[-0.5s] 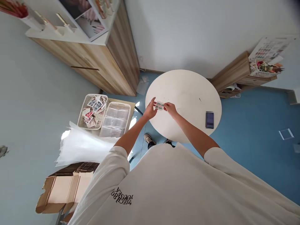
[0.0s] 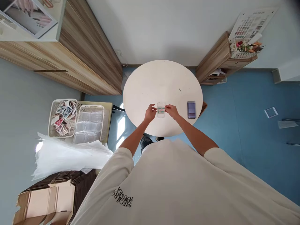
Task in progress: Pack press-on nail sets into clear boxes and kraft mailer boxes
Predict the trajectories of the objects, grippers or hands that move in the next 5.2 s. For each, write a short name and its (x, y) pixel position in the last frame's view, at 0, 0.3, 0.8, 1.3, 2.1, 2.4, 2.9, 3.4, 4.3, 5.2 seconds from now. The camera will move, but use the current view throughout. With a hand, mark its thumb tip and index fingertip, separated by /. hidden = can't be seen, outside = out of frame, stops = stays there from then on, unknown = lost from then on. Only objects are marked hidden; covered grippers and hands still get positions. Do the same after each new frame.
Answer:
left hand: (155, 112)/(155, 106) (154, 118)/(154, 111) (155, 118)/(155, 113) (155, 116)/(155, 111) (156, 105)/(156, 103) (156, 106)/(156, 105) (155, 115)/(156, 110) (155, 120)/(159, 116) (138, 123)/(140, 117) (89, 165)/(87, 157)
right hand: (165, 109)/(164, 108) (167, 113)/(166, 113) (164, 114)/(163, 113) (166, 113)/(164, 111) (165, 104)/(165, 103) (165, 104)/(163, 104) (164, 110)/(162, 109) (163, 118)/(159, 115) (148, 115)/(144, 115) (89, 154)/(86, 150)

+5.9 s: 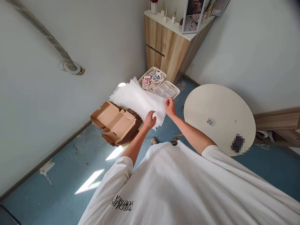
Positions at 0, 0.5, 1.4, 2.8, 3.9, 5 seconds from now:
press-on nail set card: (211, 122) (211, 122) (211, 122) (211, 122) (211, 114) (216, 125)
clear hinged plastic box: (211, 122) (211, 122) (211, 122) (211, 122) (211, 114) (216, 125)
white foam wrapping sheet: (143, 101) (141, 100) (197, 105) (211, 115) (220, 119) (217, 117)
left hand: (155, 117)/(156, 112) (155, 109)/(154, 101) (201, 115)/(203, 111) (204, 122)/(204, 120) (209, 118)/(210, 112) (212, 126)/(214, 122)
right hand: (166, 101)/(165, 101) (161, 105)/(159, 101) (217, 114)/(217, 116) (216, 129)/(215, 122) (215, 134)/(215, 128) (216, 134)/(212, 133)

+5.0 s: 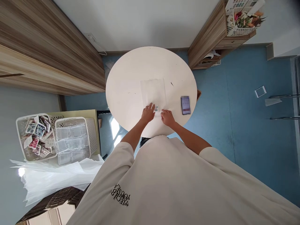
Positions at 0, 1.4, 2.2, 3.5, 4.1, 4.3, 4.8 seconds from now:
white foam wrapping sheet: (153, 97) (153, 96) (152, 95) (154, 102) (155, 102) (154, 104) (152, 104)
left hand: (155, 113)/(155, 105) (152, 114)/(155, 110) (153, 112)/(155, 106) (153, 111)/(153, 108) (152, 118)/(157, 112) (152, 119)/(156, 112) (155, 118)/(158, 109)
right hand: (163, 117)/(161, 117) (160, 113)/(156, 112) (160, 110)/(156, 109) (157, 110)/(156, 109) (163, 108)/(164, 107) (164, 110)/(167, 109) (163, 112)/(165, 112)

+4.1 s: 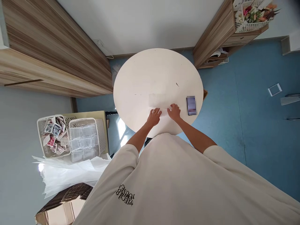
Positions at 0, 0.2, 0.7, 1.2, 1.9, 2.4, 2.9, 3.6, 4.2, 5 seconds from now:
left hand: (157, 119)/(162, 113) (158, 120)/(162, 113) (160, 118)/(164, 110) (157, 116)/(161, 111) (151, 117)/(148, 115) (155, 116)/(151, 113) (160, 115)/(159, 112) (159, 121)/(162, 113) (155, 122)/(160, 117) (157, 119)/(158, 114)
right hand: (168, 109)/(170, 107) (170, 111)/(172, 110) (168, 113)/(170, 112) (165, 114)/(166, 112) (163, 118)/(159, 112) (162, 118)/(159, 112) (162, 115)/(159, 115) (164, 115)/(158, 111) (164, 117)/(158, 113) (162, 118)/(158, 114)

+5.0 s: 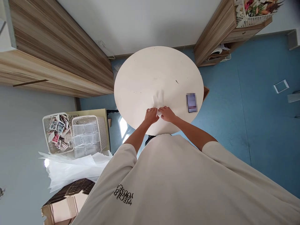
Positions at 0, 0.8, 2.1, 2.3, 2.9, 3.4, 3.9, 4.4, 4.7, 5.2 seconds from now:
white foam wrapping sheet: (158, 104) (156, 106) (134, 99) (128, 98) stops
left hand: (157, 116)/(158, 111) (154, 115)/(154, 109) (133, 116)/(134, 106) (130, 116)/(130, 106) (131, 115)/(130, 104) (139, 126)/(137, 115) (135, 140)/(131, 131) (94, 144)/(90, 136) (83, 140)/(83, 133) (90, 137)/(87, 128)
right hand: (162, 115)/(158, 112) (160, 109)/(160, 105) (137, 102)/(139, 101) (132, 101)/(133, 100) (136, 105)/(136, 102) (150, 114)/(148, 112) (148, 123)/(146, 124) (113, 127)/(111, 128) (97, 126)/(96, 125) (92, 127)/(89, 124)

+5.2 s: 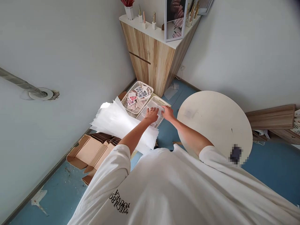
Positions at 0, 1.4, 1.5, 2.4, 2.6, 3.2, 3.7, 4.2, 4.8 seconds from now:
clear hinged plastic box: (159, 112) (207, 141) (207, 142) (208, 141) (210, 139) (211, 139) (209, 139) (209, 137) (209, 137)
left hand: (157, 116)/(159, 109) (201, 143)/(203, 136) (201, 144)/(203, 137) (204, 142)/(206, 136) (207, 139)/(207, 135) (209, 135)/(206, 134) (209, 136)/(205, 134) (206, 139)/(204, 134) (204, 140)/(204, 135)
right hand: (162, 111)/(161, 108) (212, 141)/(209, 139) (212, 143)/(209, 140) (210, 145)/(209, 141) (212, 142)/(210, 139) (217, 140)/(218, 143) (214, 142)/(210, 142) (216, 140)/(211, 138) (214, 138)/(212, 134)

